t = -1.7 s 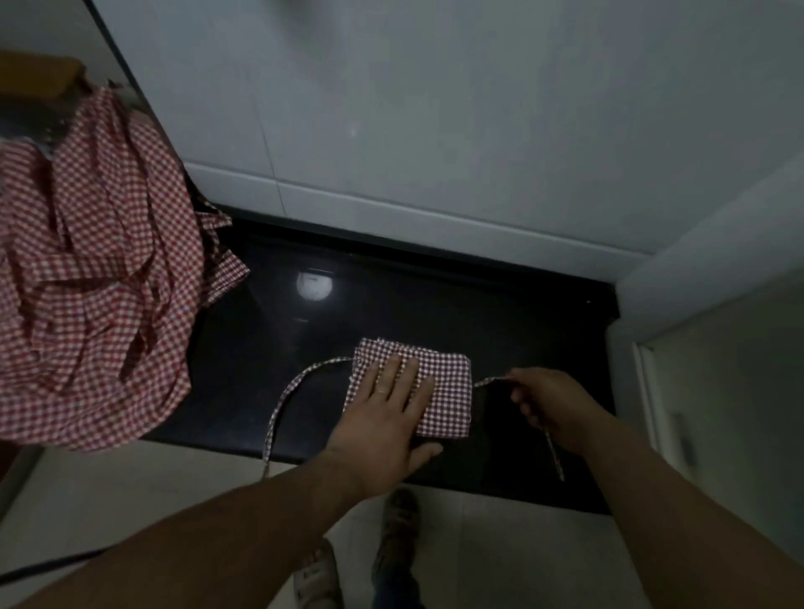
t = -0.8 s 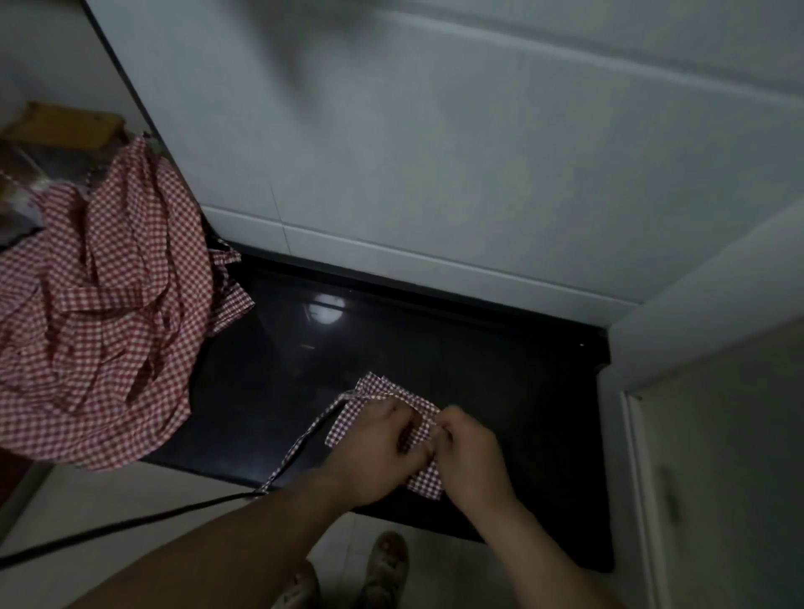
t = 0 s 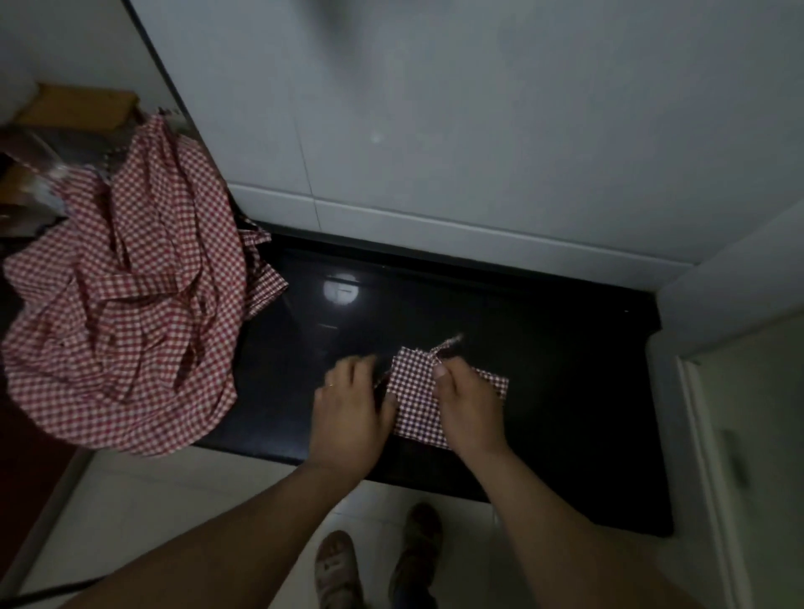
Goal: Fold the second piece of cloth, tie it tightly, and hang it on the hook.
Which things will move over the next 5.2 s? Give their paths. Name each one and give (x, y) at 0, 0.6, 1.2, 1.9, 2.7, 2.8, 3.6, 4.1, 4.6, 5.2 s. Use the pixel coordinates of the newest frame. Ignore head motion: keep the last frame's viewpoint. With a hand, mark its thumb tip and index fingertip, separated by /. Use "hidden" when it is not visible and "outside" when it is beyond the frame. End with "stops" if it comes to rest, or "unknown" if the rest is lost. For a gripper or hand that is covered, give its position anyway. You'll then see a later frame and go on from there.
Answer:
left hand: (393, 395)/(380, 365) (441, 388)/(428, 392) (440, 262)/(449, 268) (427, 378)/(407, 384) (424, 376)/(426, 363) (425, 379)/(428, 366) (384, 378)/(388, 367) (431, 390)/(420, 391) (432, 386)/(423, 391) (418, 375)/(404, 386)
right hand: (441, 366)/(438, 384) (433, 396)/(414, 366) (432, 368)/(420, 388) (429, 376)/(424, 385) (429, 377)/(422, 370) (428, 378)/(422, 368) (460, 388)/(461, 392) (462, 392)/(466, 396) (442, 389)/(434, 390) (420, 369)/(413, 365)

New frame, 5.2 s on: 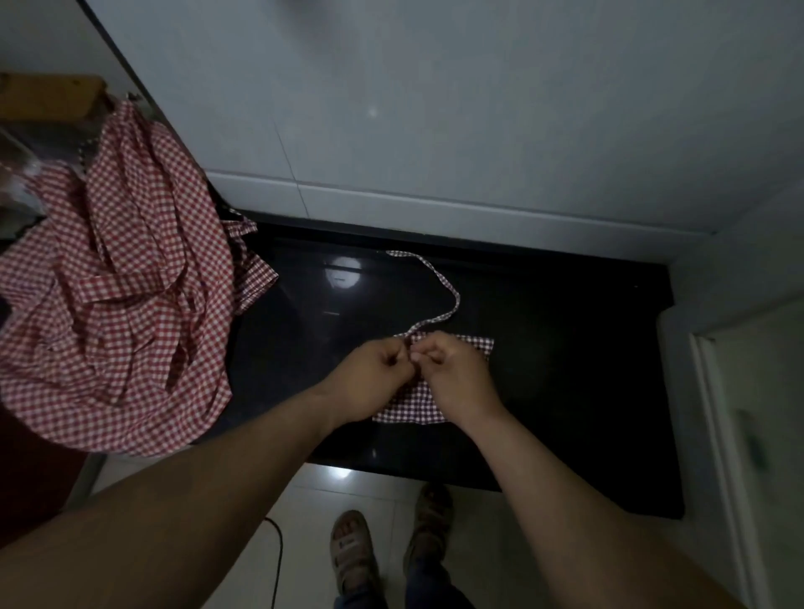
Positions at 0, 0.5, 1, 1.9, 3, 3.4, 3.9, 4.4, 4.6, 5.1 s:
dark maroon checkered cloth bundle: (425, 380) (428, 385) (432, 377) (432, 378) (422, 372) (424, 372) (431, 376) (425, 374) (423, 374) (396, 363)
left hand: (415, 366)/(400, 378) (447, 348)/(431, 347) (417, 362)/(411, 378) (427, 350)/(419, 354) (376, 350)/(360, 357) (364, 351)/(354, 366) (371, 354)/(365, 367) (372, 336)/(369, 347) (350, 343)/(345, 354) (433, 296)/(421, 299)
right hand: (417, 358)/(410, 356) (426, 373)/(412, 372) (420, 355)/(420, 360) (427, 353)/(420, 356) (443, 356)/(434, 366) (452, 355)/(436, 358) (475, 328)/(490, 315) (405, 382)/(429, 326) (408, 382)/(433, 328) (427, 364)/(457, 301)

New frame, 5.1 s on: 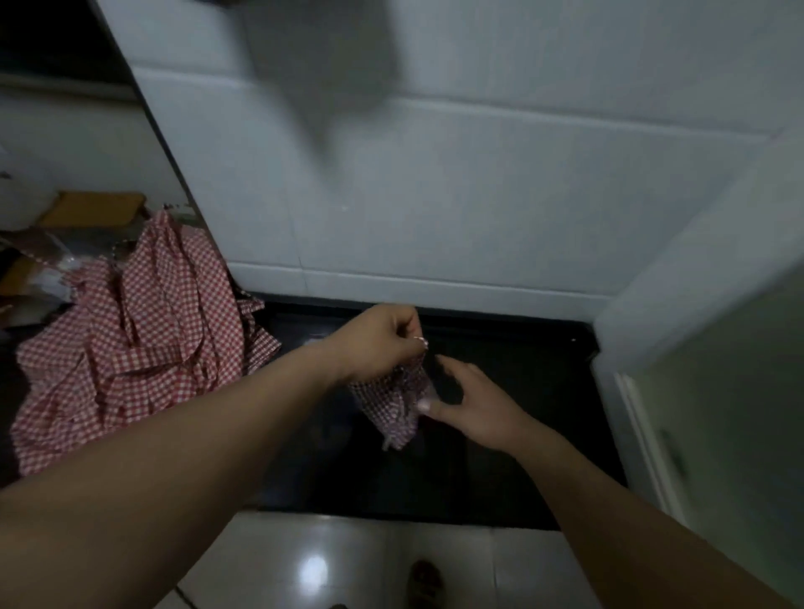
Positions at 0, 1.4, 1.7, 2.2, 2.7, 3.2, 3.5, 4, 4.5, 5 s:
dark maroon checkered cloth bundle: (394, 399) (545, 210) (586, 143) (523, 46) outside outside outside outside outside outside
left hand: (419, 346)/(411, 348) (547, 116)/(530, 107) (591, 29)/(538, 91) outside outside outside outside outside outside outside
right hand: (418, 400)/(437, 352) (505, 102)/(498, 87) outside outside outside outside outside outside outside outside

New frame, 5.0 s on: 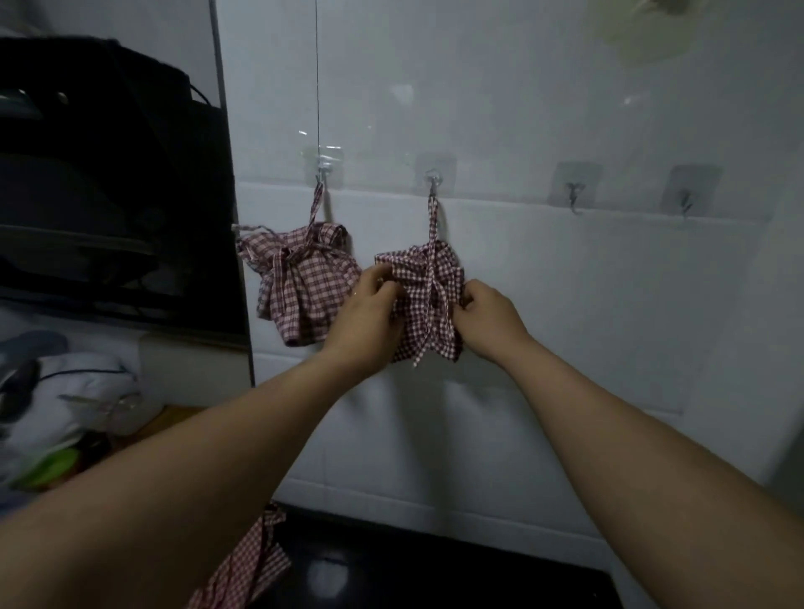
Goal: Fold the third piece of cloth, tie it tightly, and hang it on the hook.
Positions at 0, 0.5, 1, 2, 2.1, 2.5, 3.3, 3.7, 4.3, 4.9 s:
red gingham apron with lace trim: (232, 578) (232, 578) (232, 578) (129, 552) (109, 547) outside outside outside outside (181, 560)
left hand: (398, 318)/(398, 298) (379, 335)/(390, 308) (207, 566)/(208, 572) (143, 530)/(127, 539) (134, 501)/(119, 511) (98, 392)/(98, 400) (137, 410)/(164, 368) (115, 265)/(95, 303) (198, 448)/(195, 399) (156, 379)/(165, 387)
right hand: (446, 301)/(454, 308) (461, 306)/(466, 328) (258, 587)/(266, 600) (201, 547)/(199, 553) (195, 519)/(187, 523) (95, 470)/(128, 424) (141, 313)/(132, 320) (201, 453)/(228, 426) (214, 457)/(216, 455) (311, 451)/(318, 457)

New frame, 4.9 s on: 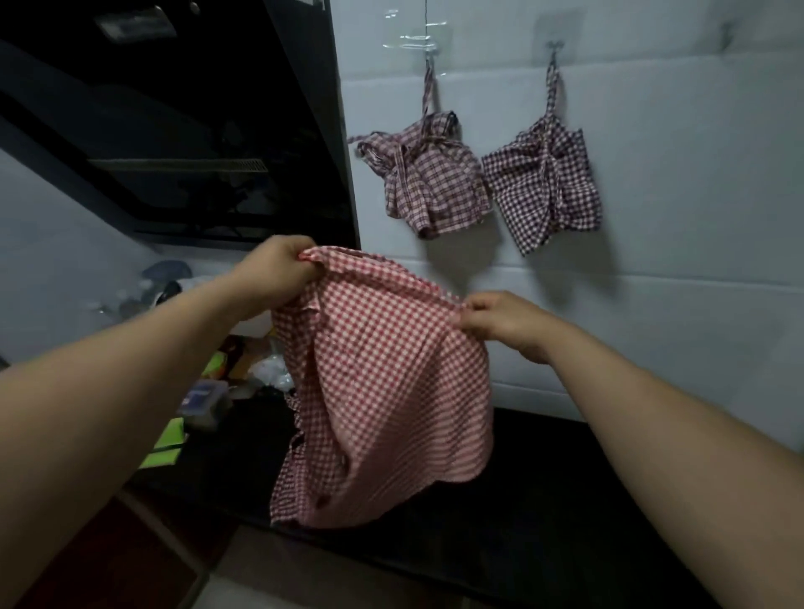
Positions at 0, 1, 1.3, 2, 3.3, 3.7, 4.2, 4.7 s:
red gingham apron with lace trim: (383, 383) (481, 409) (472, 437) (489, 592) (509, 514) (516, 489) (552, 484) (558, 492)
left hand: (318, 265)/(326, 272) (365, 329)/(360, 340) (353, 323)/(353, 336) (312, 298)/(305, 320) (359, 469)/(350, 471) (403, 393)/(393, 399) (566, 474)/(572, 444) (602, 452)/(600, 431)
right hand: (449, 321)/(454, 326) (638, 313)/(634, 321) (716, 340)/(693, 339) outside (724, 604)/(749, 608) (690, 511)/(699, 511) (657, 498)/(674, 512) (671, 476)/(669, 501)

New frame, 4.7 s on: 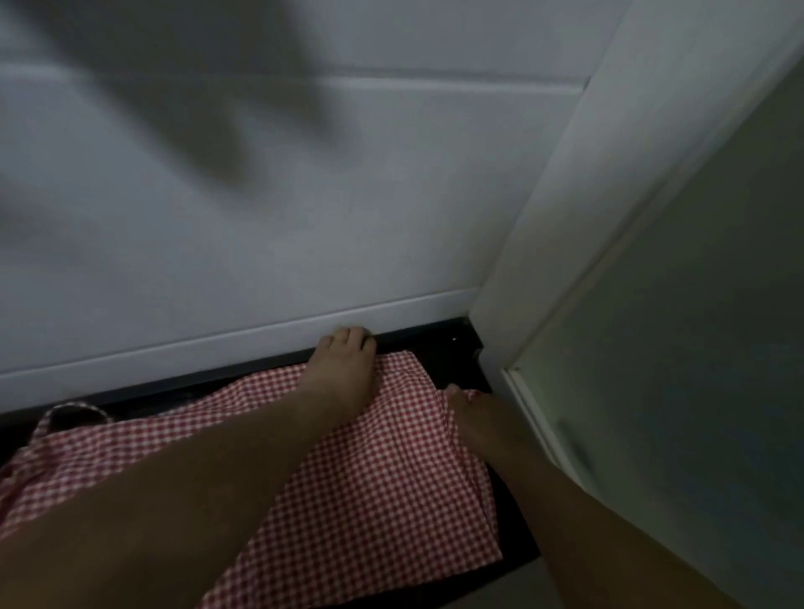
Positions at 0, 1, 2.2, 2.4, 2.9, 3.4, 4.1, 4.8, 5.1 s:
red gingham apron with lace trim: (320, 483) (323, 490) hidden hidden hidden hidden hidden (367, 522) (374, 511)
left hand: (375, 374)/(370, 344) (388, 364)/(402, 366) unknown
right hand: (449, 381)/(449, 398) (422, 368)/(401, 346) unknown

